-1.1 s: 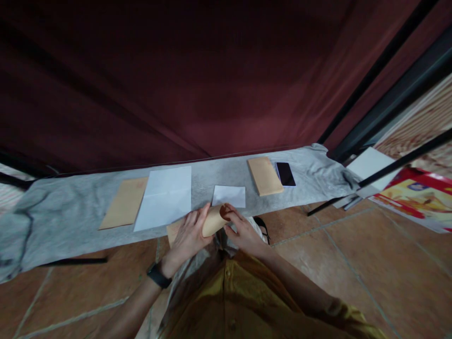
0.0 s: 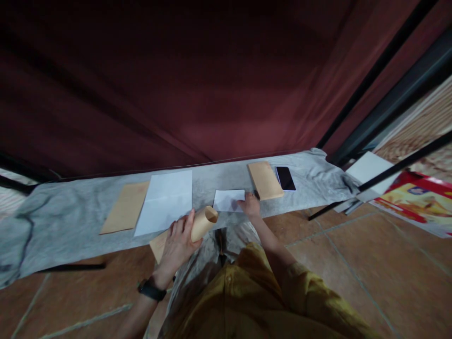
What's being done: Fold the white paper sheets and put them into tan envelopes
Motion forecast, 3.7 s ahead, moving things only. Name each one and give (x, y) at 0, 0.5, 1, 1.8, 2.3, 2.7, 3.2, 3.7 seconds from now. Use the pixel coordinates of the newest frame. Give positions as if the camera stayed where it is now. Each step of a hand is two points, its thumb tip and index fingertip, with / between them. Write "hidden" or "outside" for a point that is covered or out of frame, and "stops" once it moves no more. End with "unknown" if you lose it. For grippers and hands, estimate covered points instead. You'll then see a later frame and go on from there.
tan envelope: (187, 232) (181, 232) (181, 232) (200, 226) (204, 221) (211, 213) (218, 203) (222, 191)
folded white paper: (229, 200) (230, 208) (229, 220) (226, 219) hidden hidden hidden hidden
left hand: (198, 236)/(192, 211) (195, 237)/(186, 212) (195, 237)/(193, 214) (207, 235)/(210, 212) (214, 233)/(214, 209) (214, 233)/(212, 228) (227, 225)/(223, 222) (221, 210)/(220, 207)
right hand: (240, 201)/(243, 198) (244, 206)/(243, 206) (241, 213)/(234, 213) (224, 218)/(223, 224) (229, 216)/(227, 221) unknown

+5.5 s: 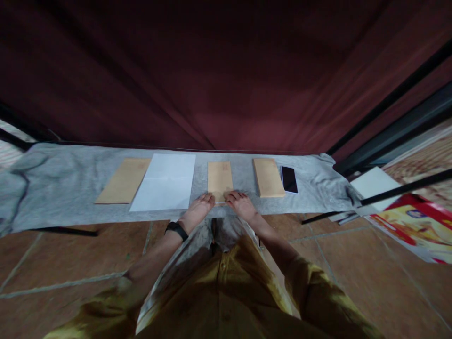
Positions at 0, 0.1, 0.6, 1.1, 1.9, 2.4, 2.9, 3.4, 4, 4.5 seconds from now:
right hand: (228, 203)/(226, 199) (227, 204)/(226, 199) (228, 203)/(226, 198) (229, 206)/(226, 200) (231, 199)/(229, 200) (227, 204)/(223, 199) (222, 214)/(221, 202) (229, 213)/(227, 202) (219, 212)/(219, 201) (227, 210)/(227, 199)

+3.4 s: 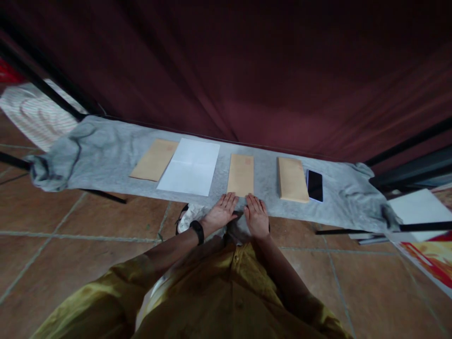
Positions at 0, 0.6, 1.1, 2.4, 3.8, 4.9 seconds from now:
tan envelope: (241, 175) (242, 174) (242, 174) (243, 174) (249, 165) (242, 174)
left hand: (236, 216)/(237, 199) (236, 210)/(236, 196) (234, 210)/(232, 194) (231, 207)/(232, 193) (245, 186)/(240, 183) (229, 191)/(228, 188)
right hand: (247, 209)/(246, 197) (237, 205)/(238, 194) (245, 204)/(247, 194) (232, 205)/(233, 192) (255, 187)/(249, 190) (237, 205)/(237, 194)

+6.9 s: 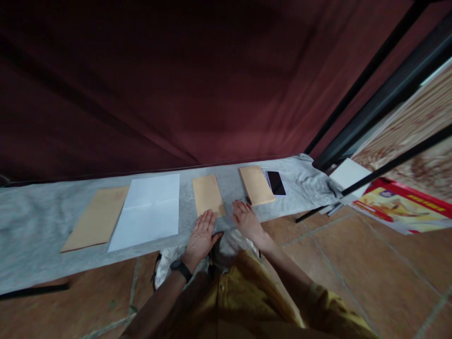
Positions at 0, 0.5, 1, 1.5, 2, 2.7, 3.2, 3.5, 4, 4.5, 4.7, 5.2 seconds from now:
tan envelope: (208, 195) (208, 195) (208, 195) (208, 195) (208, 195) (208, 195) (208, 195) (207, 197) (208, 192) (237, 180) (254, 175) (259, 181)
left hand: (220, 233)/(216, 215) (220, 233)/(219, 216) (217, 234)/(215, 217) (220, 215)/(219, 204) (220, 191)/(217, 183) (215, 219)/(217, 207) (212, 236)/(205, 221) (210, 232)/(204, 222) (203, 228)/(206, 221) (231, 204)/(229, 205) (251, 199)/(245, 198) (256, 196)/(251, 196)
right hand: (233, 215)/(232, 206) (237, 216)/(242, 206) (215, 228)/(214, 214) (218, 227)/(218, 215) (218, 227)/(217, 213) (216, 228)/(217, 214) (220, 228)/(220, 213) (221, 216)/(220, 210) (222, 210)/(219, 208) (253, 198)/(251, 197) (267, 194)/(264, 191) (274, 195)/(272, 191)

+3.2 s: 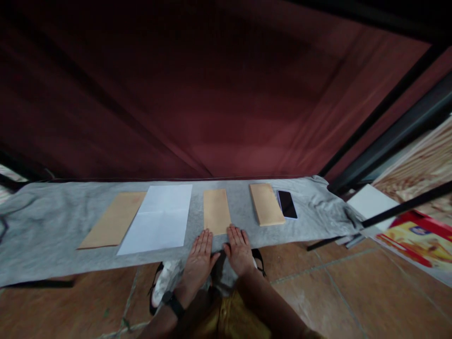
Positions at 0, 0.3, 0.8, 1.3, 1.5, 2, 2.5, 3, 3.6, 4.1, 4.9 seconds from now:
tan envelope: (216, 211) (217, 210) (219, 205) (248, 197) (265, 194) (270, 200) (271, 202) (270, 202) stops
left hand: (217, 253)/(212, 235) (216, 248)/(211, 236) (210, 243)/(213, 236) (241, 221)/(238, 221) (261, 218)/(255, 216) (267, 216)/(261, 214) (270, 217)/(261, 216) (268, 216)/(258, 212) (262, 219)/(263, 215) (261, 221)/(259, 211) (226, 241)/(231, 237)
right hand: (226, 245)/(227, 229) (229, 232)/(228, 225) (230, 226)/(227, 224) (263, 217)/(261, 216) (278, 214)/(275, 211) (285, 216)/(284, 212) (287, 222)/(284, 216) (287, 218)/(282, 215) (286, 219)/(280, 216) (286, 220)/(282, 216) (258, 243)/(251, 233)

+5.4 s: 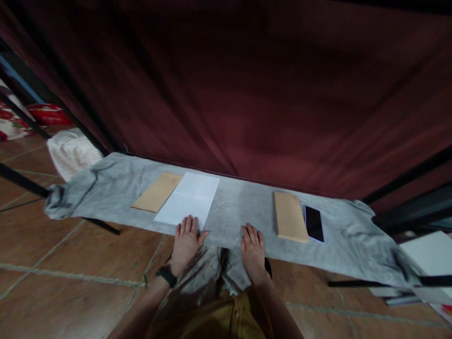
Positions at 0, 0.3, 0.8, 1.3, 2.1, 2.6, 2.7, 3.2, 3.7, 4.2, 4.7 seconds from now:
creased white paper sheet: (189, 198) (189, 198) (193, 200) (240, 204) (236, 208) stops
left hand: (205, 232)/(197, 220) (203, 230)/(202, 224) (206, 225)/(212, 223) (240, 237)/(244, 235) (216, 219)/(215, 210) (212, 216)/(219, 206) (214, 217)/(222, 208) (238, 231)/(241, 221) (243, 229)/(247, 217) (238, 222)/(239, 209) (220, 220)/(219, 210)
right hand: (245, 241)/(242, 228) (245, 241)/(242, 228) (245, 241)/(242, 228) (256, 229)/(252, 224) (255, 222)/(253, 213) (254, 221)/(251, 215) (255, 223)/(251, 217) (248, 228)/(248, 218) stops

